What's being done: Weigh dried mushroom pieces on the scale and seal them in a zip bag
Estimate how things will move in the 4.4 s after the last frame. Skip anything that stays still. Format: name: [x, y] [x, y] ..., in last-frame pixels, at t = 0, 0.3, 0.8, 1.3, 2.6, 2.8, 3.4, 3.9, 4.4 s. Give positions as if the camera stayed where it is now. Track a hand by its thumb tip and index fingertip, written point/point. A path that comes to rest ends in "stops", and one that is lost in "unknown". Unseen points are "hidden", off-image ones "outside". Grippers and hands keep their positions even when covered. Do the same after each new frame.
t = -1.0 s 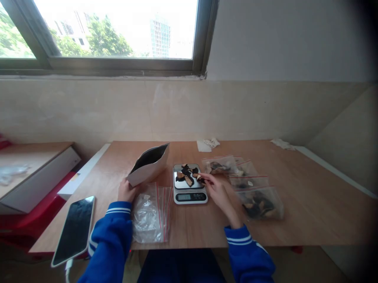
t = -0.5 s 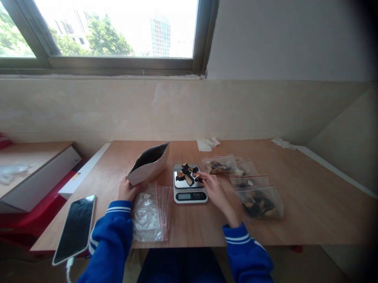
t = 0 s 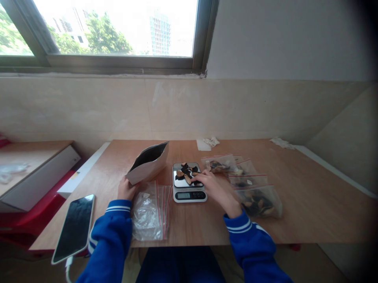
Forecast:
brown paper pouch: [149, 164] [149, 163] [149, 164] [149, 164] [149, 164] [149, 164] [139, 156] stops
right hand: [202, 185]/[190, 182] [204, 183]/[190, 182] [204, 183]/[191, 183] [203, 183]/[190, 182] [193, 179]/[189, 168] [184, 179]/[177, 172] [197, 175]/[189, 172] [220, 191]/[214, 186] [208, 201]/[200, 198]

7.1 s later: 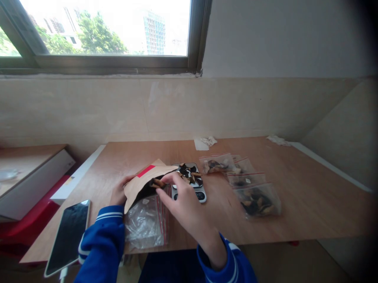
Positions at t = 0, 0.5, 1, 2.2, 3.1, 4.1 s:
brown paper pouch: [148, 181] [132, 157] [135, 159] [132, 158] stops
clear zip bag with red seal: [145, 222] [145, 222] [145, 222] [145, 222] [149, 218] [155, 214]
bunch of dried mushroom pieces: [190, 175] [190, 175] [190, 175] [182, 174] [187, 176] [187, 176]
dark dried mushroom slice: [158, 183] [174, 183] [200, 185] [217, 185] stops
left hand: [136, 186]/[136, 178] [134, 180]/[131, 179] [134, 180]/[131, 178] [132, 180]/[127, 177] [156, 211]/[154, 199] [149, 201]/[149, 190]
right hand: [161, 189]/[162, 184] [175, 186]/[175, 183] [199, 187]/[199, 183] [184, 182]/[182, 177] [194, 215]/[186, 212] [163, 195]/[164, 197]

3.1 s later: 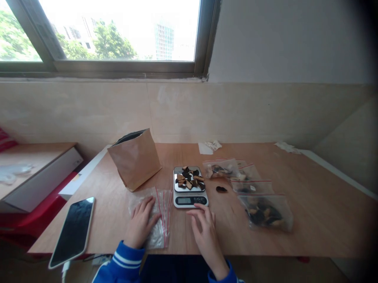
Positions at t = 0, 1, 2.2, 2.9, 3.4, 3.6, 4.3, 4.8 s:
clear zip bag with red seal: [151, 219] [156, 214] [156, 182] [158, 187] [157, 188] [156, 189] stops
bunch of dried mushroom pieces: [190, 178] [190, 178] [189, 178] [188, 178] [180, 176] [170, 182] [165, 183] [186, 180]
left hand: [158, 212]/[157, 200] [151, 201]/[152, 191] [149, 177]/[153, 172] [152, 180]/[155, 174] [154, 181]/[156, 174] [154, 182]/[156, 175] [153, 180]/[156, 175] [149, 181]/[153, 175]
right hand: [195, 219]/[187, 216] [165, 197]/[166, 198] [194, 180]/[200, 175] [198, 180]/[198, 177] [178, 176]/[175, 173] [169, 181]/[164, 181] [165, 181]/[163, 182] [183, 169]/[180, 163]

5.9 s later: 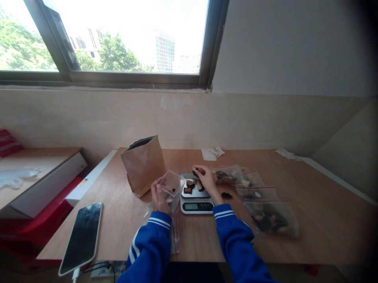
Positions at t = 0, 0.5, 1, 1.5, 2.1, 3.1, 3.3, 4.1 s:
clear zip bag with red seal: [171, 192] [170, 196] [169, 192] [169, 192] [169, 193] [172, 190] [182, 195] [192, 213]
bunch of dried mushroom pieces: [195, 182] [169, 184] [186, 188] [182, 171] [169, 193] [173, 198] [181, 203] [191, 217]
right hand: [195, 169]/[193, 168] [169, 174]/[161, 174] [184, 190]/[182, 183] [176, 173]/[175, 166] [199, 184]/[195, 180] [184, 195]/[186, 184] [198, 190]/[191, 191] [212, 208]/[206, 204]

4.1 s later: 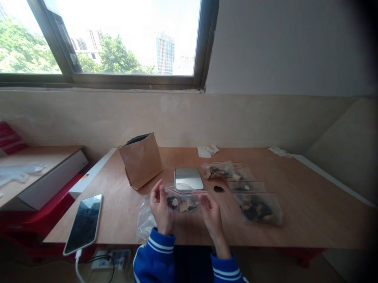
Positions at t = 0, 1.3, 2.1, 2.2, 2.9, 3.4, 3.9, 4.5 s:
clear zip bag with red seal: [182, 201] [196, 208] [196, 209] [196, 210] stops
bunch of dried mushroom pieces: [182, 204] [196, 212] stops
left hand: [164, 187]/[163, 183] [179, 197]/[178, 197] [181, 200]/[182, 198] [182, 200]/[181, 198] [187, 202]/[185, 200] [184, 202]/[183, 201] [187, 204]/[185, 199] [187, 204]/[187, 201]
right hand: [201, 196]/[197, 194] [219, 198]/[213, 199] [212, 200]/[210, 199] [212, 201]/[211, 199] [208, 201]/[204, 200] [207, 201]/[204, 198] [208, 203]/[203, 196] [204, 205]/[203, 203]

